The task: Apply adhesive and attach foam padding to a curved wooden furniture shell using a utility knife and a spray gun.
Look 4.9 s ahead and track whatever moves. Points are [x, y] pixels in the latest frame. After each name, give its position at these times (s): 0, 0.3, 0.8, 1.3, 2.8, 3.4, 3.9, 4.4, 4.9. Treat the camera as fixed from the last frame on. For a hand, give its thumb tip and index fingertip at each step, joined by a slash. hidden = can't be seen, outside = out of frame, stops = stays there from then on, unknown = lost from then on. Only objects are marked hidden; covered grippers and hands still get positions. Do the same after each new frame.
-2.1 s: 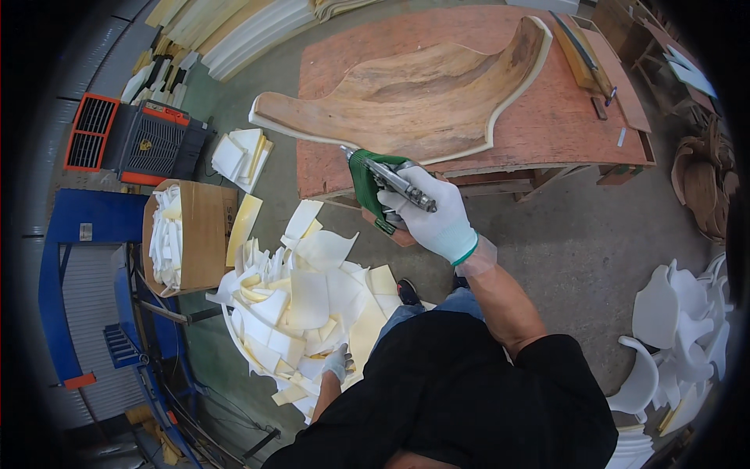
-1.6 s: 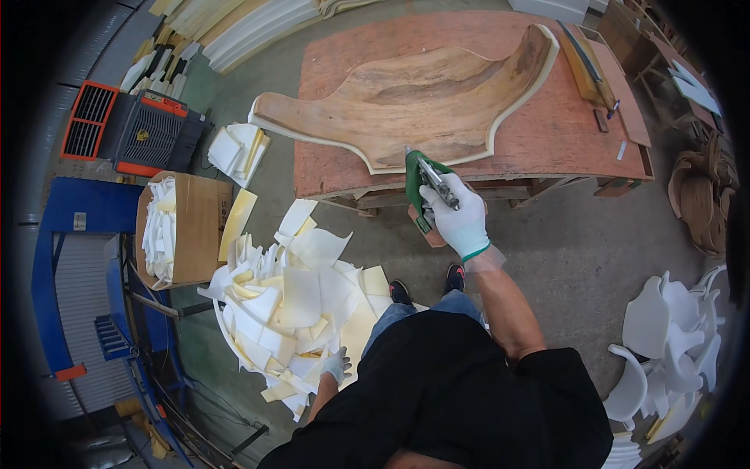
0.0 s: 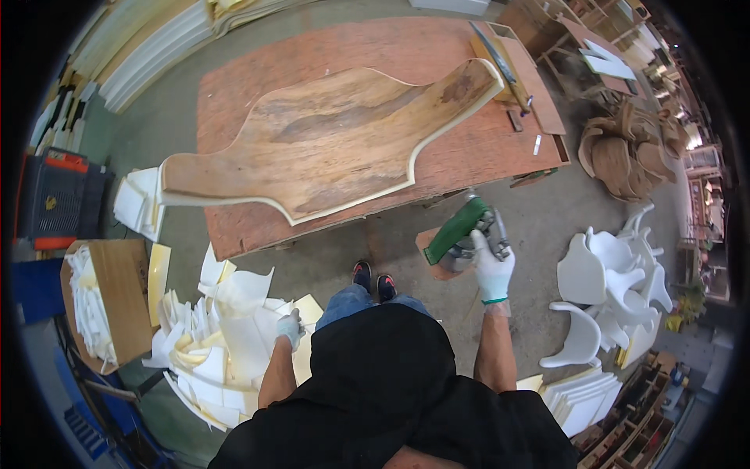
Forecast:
green spray gun: [466, 232] [507, 185] [506, 116] stops
white contoured foam sheet with yellow seam: [589, 401] [589, 401] [589, 401] [589, 401] [589, 401] [589, 401] [577, 418] [596, 433] [639, 437]
left hand: [298, 310]/[301, 318] [285, 312]/[291, 320] [275, 317]/[273, 316] [364, 242]/[357, 251] [532, 384]/[526, 385] [494, 376]/[496, 370] [525, 409]/[524, 406] [599, 437]/[611, 436] [658, 460]/[662, 456]
right hand: [476, 232]/[483, 219] [523, 177]/[520, 179] [505, 149]/[520, 146] [376, 440]/[369, 438] [448, 468]/[439, 467] [543, 438]/[544, 439] [555, 425]/[561, 423] [600, 439]/[600, 438] [593, 456]/[586, 461]

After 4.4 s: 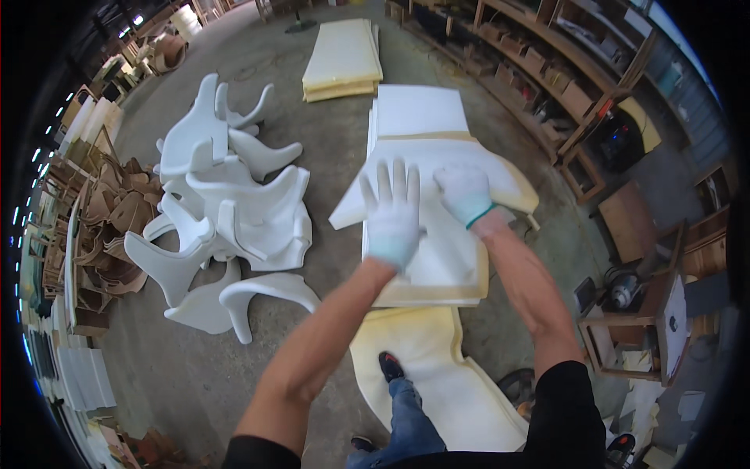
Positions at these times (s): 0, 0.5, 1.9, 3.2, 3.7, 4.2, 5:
white contoured foam sheet with yellow seam: [436, 188] outside outside hidden hidden hidden hidden
right hand: [443, 184]/[441, 183] [502, 215]/[528, 209] [195, 445]/[190, 438] unknown

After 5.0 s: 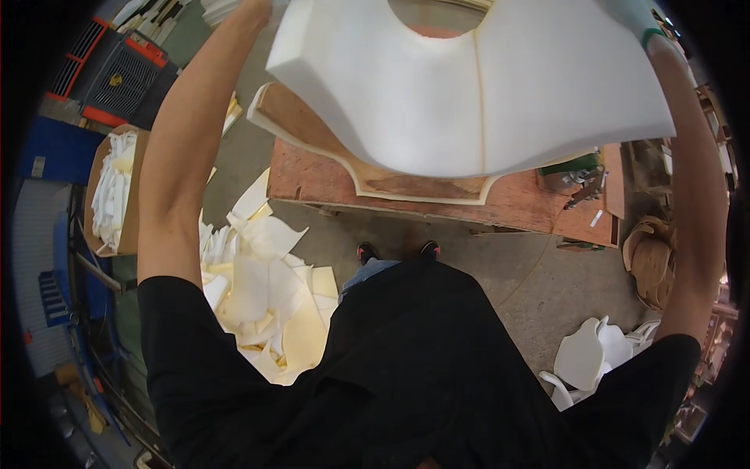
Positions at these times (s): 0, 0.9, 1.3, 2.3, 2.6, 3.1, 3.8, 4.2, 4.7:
white contoured foam sheet with yellow seam: [475, 103] [464, 128] [460, 120] [453, 124] [454, 127] [457, 127] [448, 126] stops
left hand: outside [332, 7]/outside [334, 7]/outside outside outside outside [299, 6]/outside [299, 9]/[306, 3] [301, 15]/[304, 5]
right hand: outside outside outside [560, 0]/outside [554, 2]/outside [550, 10]/outside [546, 7]/outside [547, 10]/outside [544, 21]/[545, 17]

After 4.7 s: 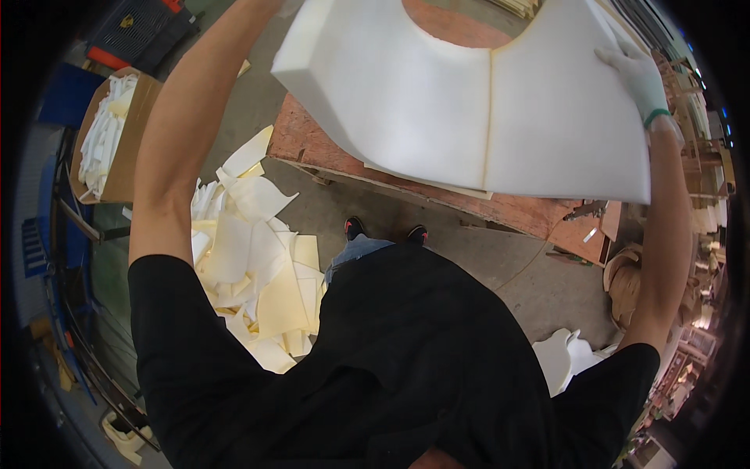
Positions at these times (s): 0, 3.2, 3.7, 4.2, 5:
white contoured foam sheet with yellow seam: [483, 120] [497, 122] [501, 128] [507, 126] [511, 118]
left hand: outside [448, 189]/[447, 181] [459, 199]/[473, 169] [462, 186]/[460, 183] [482, 170]/[482, 159]
right hand: [601, 51]/[600, 47] [607, 72]/[620, 78] [606, 70]/[597, 35] [585, 60]/[586, 33] [580, 54]/[581, 56]

